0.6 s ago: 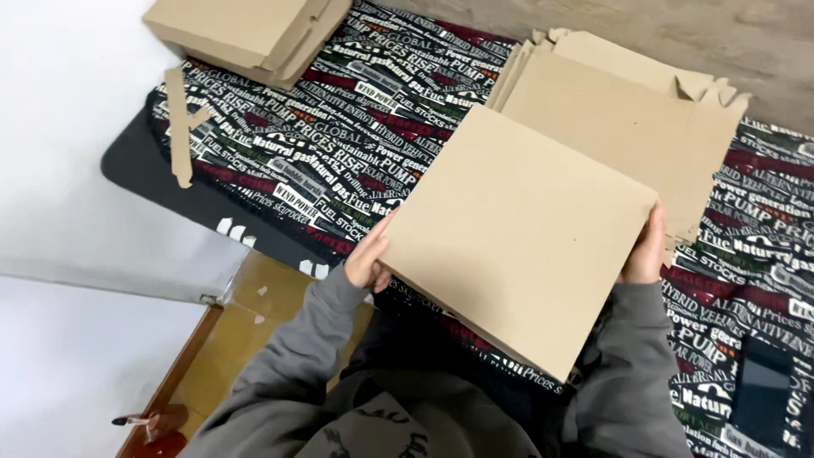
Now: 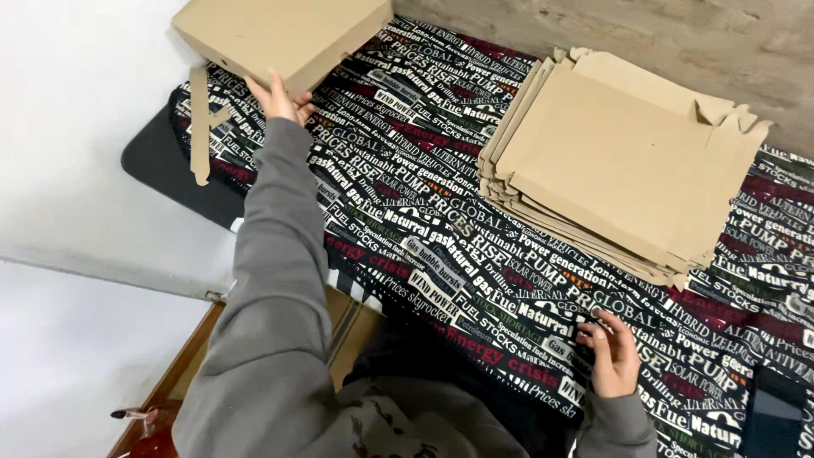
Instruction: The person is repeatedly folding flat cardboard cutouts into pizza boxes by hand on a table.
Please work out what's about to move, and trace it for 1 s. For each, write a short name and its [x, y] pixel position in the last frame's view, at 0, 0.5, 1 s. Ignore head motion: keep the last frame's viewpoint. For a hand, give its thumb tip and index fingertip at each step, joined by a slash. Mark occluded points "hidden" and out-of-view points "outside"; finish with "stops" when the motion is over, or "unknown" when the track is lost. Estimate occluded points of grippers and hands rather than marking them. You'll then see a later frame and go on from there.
folded cardboard pizza box: [282, 32] [254, 4] [270, 4]
left hand: [270, 71]/[250, 80] [297, 38]/[250, 33] [489, 169]/[503, 163]
right hand: [599, 332]/[598, 313] [600, 347]/[601, 332] [595, 347]/[596, 332]

